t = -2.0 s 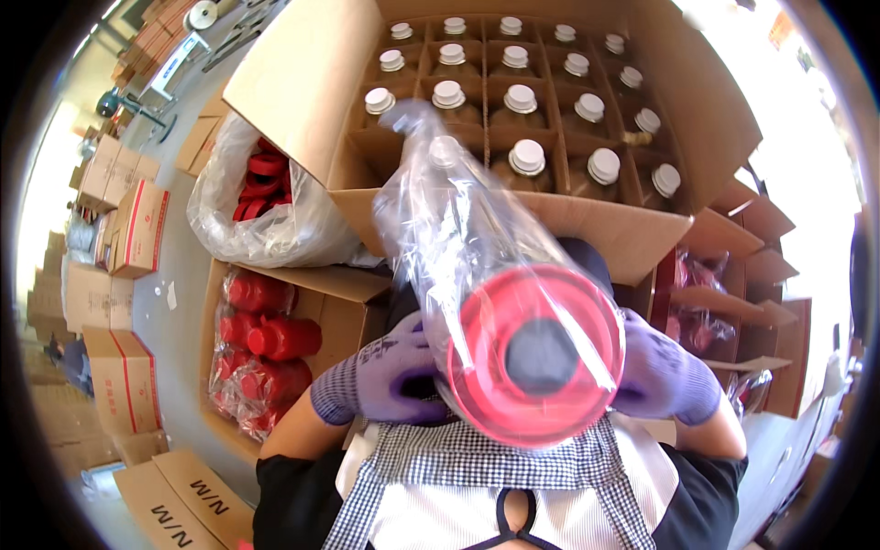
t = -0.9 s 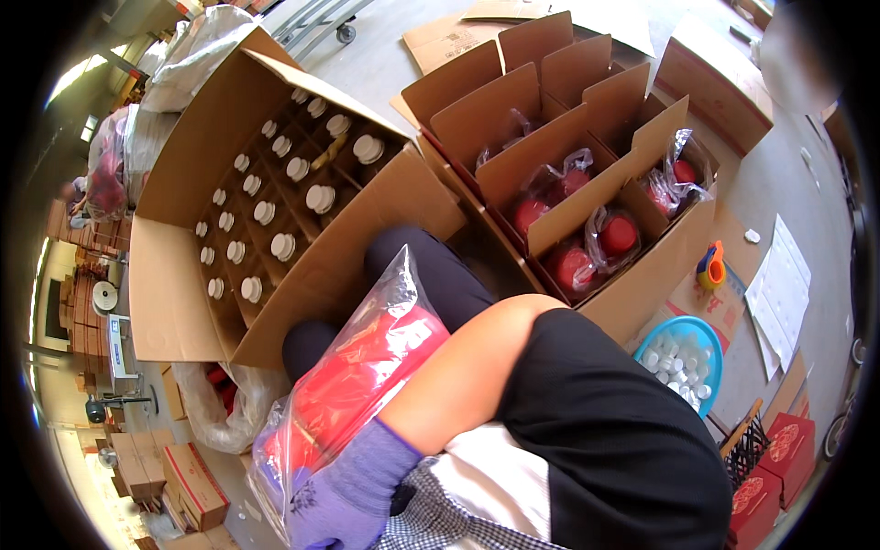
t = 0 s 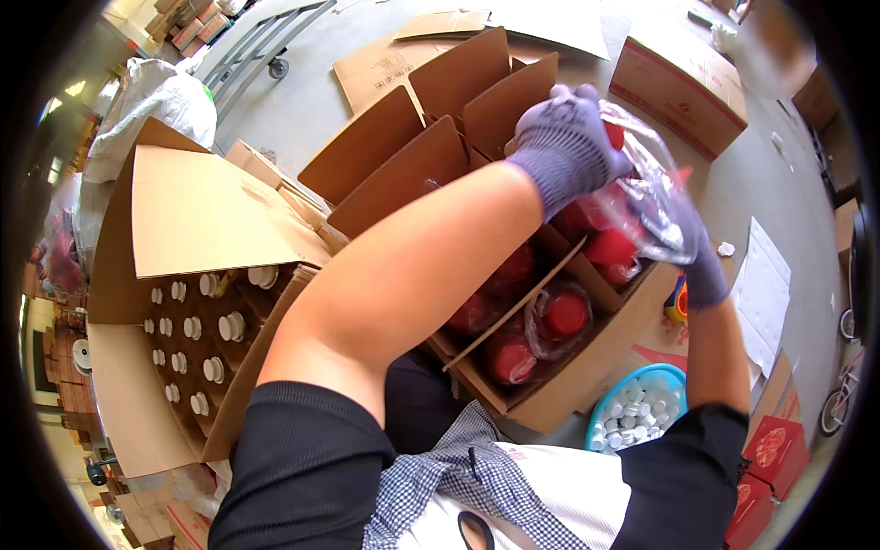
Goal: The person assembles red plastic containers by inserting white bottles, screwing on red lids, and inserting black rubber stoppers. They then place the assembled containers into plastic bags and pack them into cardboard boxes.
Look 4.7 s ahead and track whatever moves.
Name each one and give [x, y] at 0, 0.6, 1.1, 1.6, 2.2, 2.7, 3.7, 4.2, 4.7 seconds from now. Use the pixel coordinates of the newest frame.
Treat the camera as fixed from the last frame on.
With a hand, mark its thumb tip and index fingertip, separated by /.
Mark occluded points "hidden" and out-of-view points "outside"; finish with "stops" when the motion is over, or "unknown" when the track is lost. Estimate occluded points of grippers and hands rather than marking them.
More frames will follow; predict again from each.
red thermos in clear plastic bag: [605, 192] [580, 175] [586, 222] [599, 226] [607, 242] hidden hidden hidden hidden
red thermos shell with handle: [234, 542] [234, 542] [234, 542] [234, 542] [234, 542] [234, 542] outside [210, 549] [225, 513]
red cup lid: outside outside outside outside outside outside [293, 532] [224, 514] [216, 371]
left hand: [622, 161]/[577, 105] [630, 194]/[607, 150] [574, 196]/[564, 180] [321, 394]/[311, 360] [328, 398]/[318, 378] [284, 473]/[265, 463] [303, 547]/[309, 549] [266, 547]/[271, 546] [286, 529]/[277, 525]
right hand: [636, 221]/[632, 192] [605, 164]/[592, 164] [586, 203]/[596, 184] [568, 217]/[580, 187] [573, 233]/[562, 196] [531, 181]/[518, 150] [271, 528]/[252, 493] [255, 493]/[237, 514] [234, 395]/[220, 374]

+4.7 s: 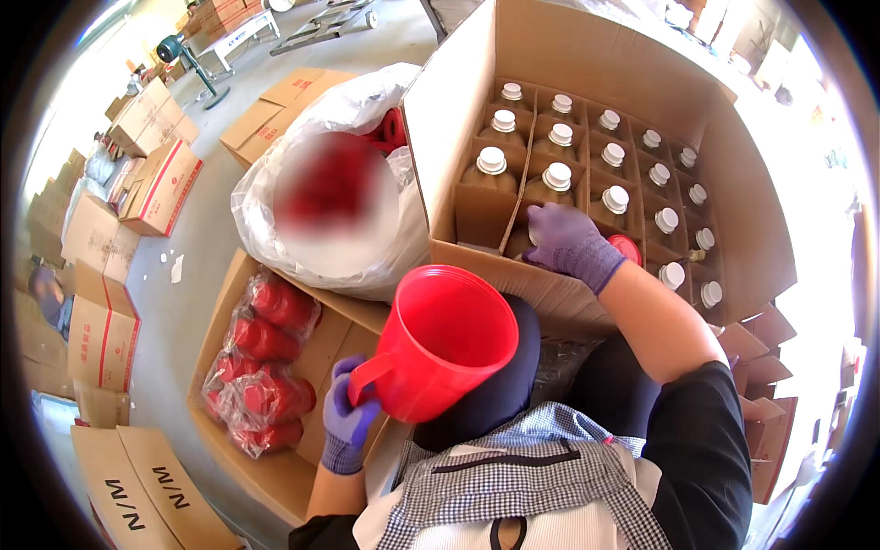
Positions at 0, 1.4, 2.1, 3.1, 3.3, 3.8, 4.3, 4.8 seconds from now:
red thermos shell with handle: [437, 346] [469, 429] [610, 450] [690, 462] [692, 443] [648, 429] [638, 426] [630, 425]
red cup lid: [623, 252] [623, 252] [623, 252] [623, 252] [623, 252] [623, 252] [618, 334] [614, 409]
silver glass liner with white cap: [529, 239] [624, 442] hidden [657, 472] [644, 429] [596, 386] [577, 381] hidden
left hand: [381, 395]/[367, 374] [355, 350]/[373, 335] [540, 455]/[528, 387] [664, 524]/[717, 452] [676, 493]/[718, 413] [653, 399]/[675, 345] [632, 331]/[611, 280] [631, 428]/[616, 348]
right hand: [531, 256]/[537, 224] [682, 469]/[677, 413] [625, 468]/[642, 422] [659, 420]/[663, 391] [655, 434]/[658, 407] [656, 439]/[659, 415] [649, 452]/[653, 430] [640, 453]/[652, 431]

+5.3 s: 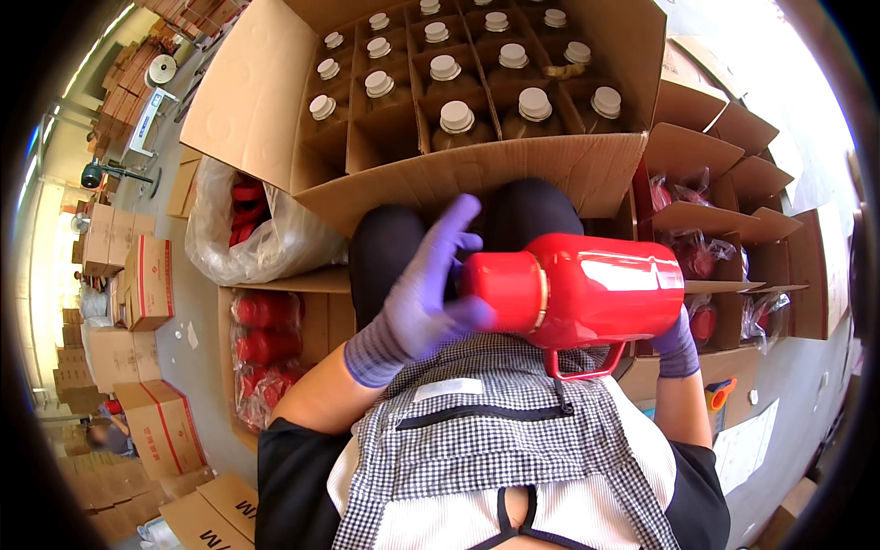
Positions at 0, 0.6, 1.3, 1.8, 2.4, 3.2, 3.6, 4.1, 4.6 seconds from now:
red thermos shell with handle: [602, 290] [602, 292] [484, 243] [496, 235] [420, 274] [420, 274] [420, 274] [420, 274] [428, 240]
red cup lid: [500, 291] [505, 308] [489, 324] hidden hidden [454, 351] [454, 351] [454, 351] hidden
red threaded base ring: hidden hidden hidden hidden [293, 303] [336, 219] [319, 178] [388, 63] [425, 179]
left hand: [490, 312]/[472, 214] [504, 352]/[488, 258] [293, 206]/[289, 195] [297, 204]/[287, 206] [307, 301]/[353, 236] [367, 348]/[312, 192] [356, 335]/[310, 151] [385, 175]/[388, 25] [404, 263]/[441, 164]
right hand: [633, 307]/[639, 276] [639, 304]/[640, 278] [480, 167]/[490, 182] [470, 180]/[511, 204] [338, 320]/[258, 301] [350, 181]/[378, 205] [356, 221]/[349, 110] [499, 28]/[486, 72] [467, 144]/[438, 113]

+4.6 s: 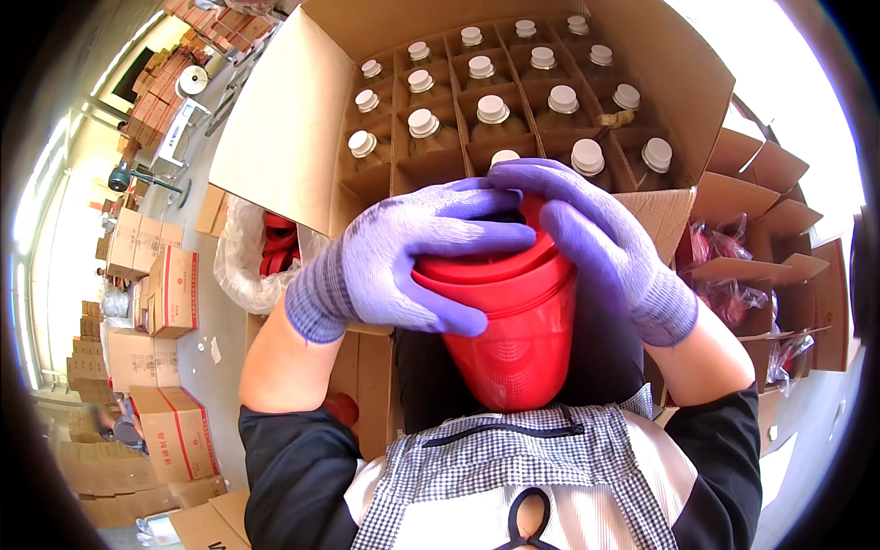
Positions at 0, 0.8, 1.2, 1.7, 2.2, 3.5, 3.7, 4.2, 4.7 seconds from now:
red thermos shell with handle: [506, 337] [491, 319] [566, 406] [588, 439] [577, 449] [552, 464] [571, 438] [568, 430] [587, 409]
red threaded base ring: [495, 254] [483, 224] [676, 400] [720, 395] [711, 426] [669, 459] [700, 422] [678, 407] [678, 394]
left hand: [469, 342]/[510, 234] [394, 237]/[416, 179] [556, 321]/[556, 341] [509, 357]/[502, 344] [489, 341]/[487, 335] [507, 316]/[519, 327] [512, 312]/[517, 321] [493, 315]/[502, 317] [525, 329]/[525, 329]
right hand: [541, 218]/[508, 175] [587, 213]/[522, 149] [661, 500]/[694, 401] [721, 471]/[726, 318] [658, 503]/[743, 309] outside/[716, 344] [683, 499]/[714, 293] [669, 495]/[711, 300] [667, 449]/[691, 301]

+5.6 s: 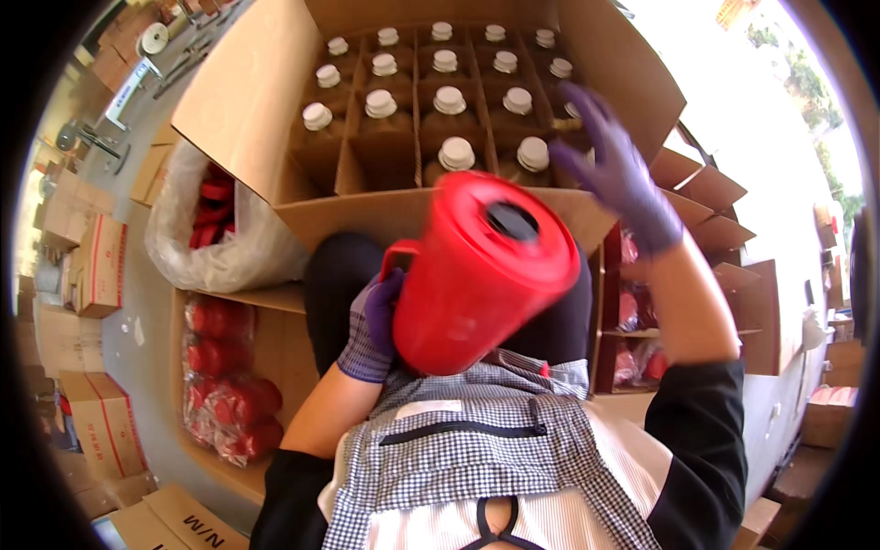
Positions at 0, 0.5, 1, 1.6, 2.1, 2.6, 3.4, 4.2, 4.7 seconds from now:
red thermos shell with handle: [467, 291] [453, 324] [497, 383] [513, 338] [497, 387] [496, 314] [463, 245] [447, 307] [447, 307]
red threaded base ring: [506, 231] [484, 261] [582, 400] [603, 358] [577, 414] [584, 324] [429, 188] [377, 256] [377, 256]
black stopper: [512, 220] [490, 249] [597, 396] [591, 407] [584, 419] hidden hidden hidden hidden
small yellow-handled pronged tool: [567, 124] [622, 172] [658, 395] [636, 335] [637, 425] [617, 299] hidden hidden hidden
clear plastic bag: hidden hidden hidden hidden hidden hidden hidden [197, 397] [166, 300]
left hand: [401, 275]/[427, 274] [431, 264]/[463, 260] [500, 309]/[508, 320] [439, 299]/[430, 291] [459, 298]/[466, 302] [412, 295]/[411, 291] [443, 333]/[434, 312] [191, 398]/[189, 400] [187, 333]/[135, 328]
right hand: [558, 167]/[564, 101] [590, 181]/[587, 152] [626, 411]/[624, 422] [617, 325]/[607, 333] [624, 428]/[617, 427] [610, 283]/[590, 304] [508, 156]/[484, 158] [373, 271]/[345, 202] [169, 269]/[195, 251]

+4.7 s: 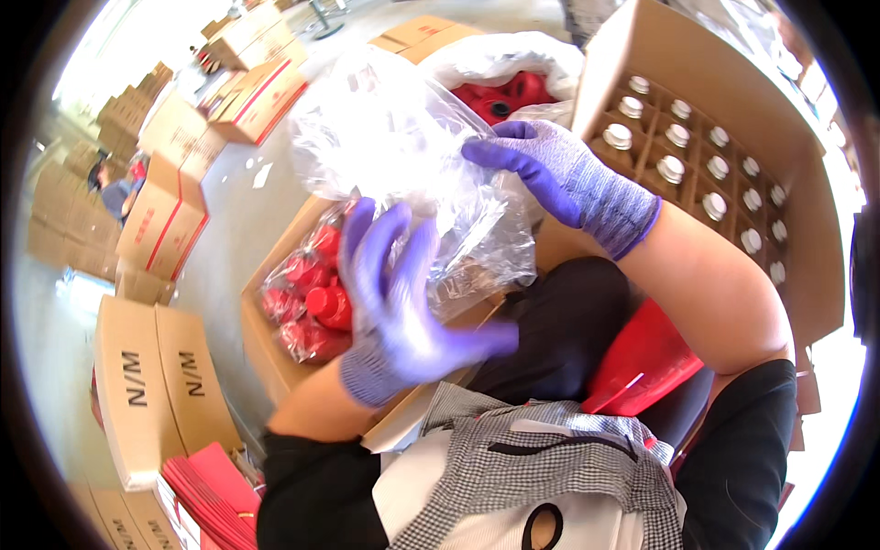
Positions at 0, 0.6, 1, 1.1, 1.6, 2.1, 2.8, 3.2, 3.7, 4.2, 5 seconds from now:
red thermos shell with handle: [649, 357] [649, 357] [649, 357] [641, 415] [641, 337] [653, 358] [772, 519] [755, 505] [736, 512] [735, 500] [726, 503]
red cup lid: hidden hidden hidden hidden [600, 427] [596, 428] hidden [782, 502] [741, 545] [747, 509] [733, 499]
red threaded base ring: [670, 306] [670, 306] [670, 306] [682, 400] [702, 281] [723, 331] [753, 522] hidden hidden hidden hidden
black stopper: hidden [665, 372] [665, 372] [650, 405] hidden hidden hidden hidden hidden hidden hidden
clear plastic bag: [413, 179] [674, 222] [633, 325] [647, 317] [639, 320] [668, 378] hidden [761, 513] [733, 523] [739, 508] [733, 499]
left hand: [457, 237]/[398, 182] [653, 236]/[659, 230] [568, 434]/[605, 403] [579, 405]/[604, 378] [484, 431]/[491, 410] [477, 358]/[484, 327] [600, 339]/[608, 333] [595, 340]/[603, 334] [591, 357]/[599, 346] [586, 365]/[594, 352] [589, 374]/[595, 363]
right hand: [463, 157]/[475, 159] [765, 279]/[748, 253] [672, 464]/[673, 443] [668, 438]/[670, 410] [627, 489]/[625, 470] [659, 401]/[660, 377] unknown

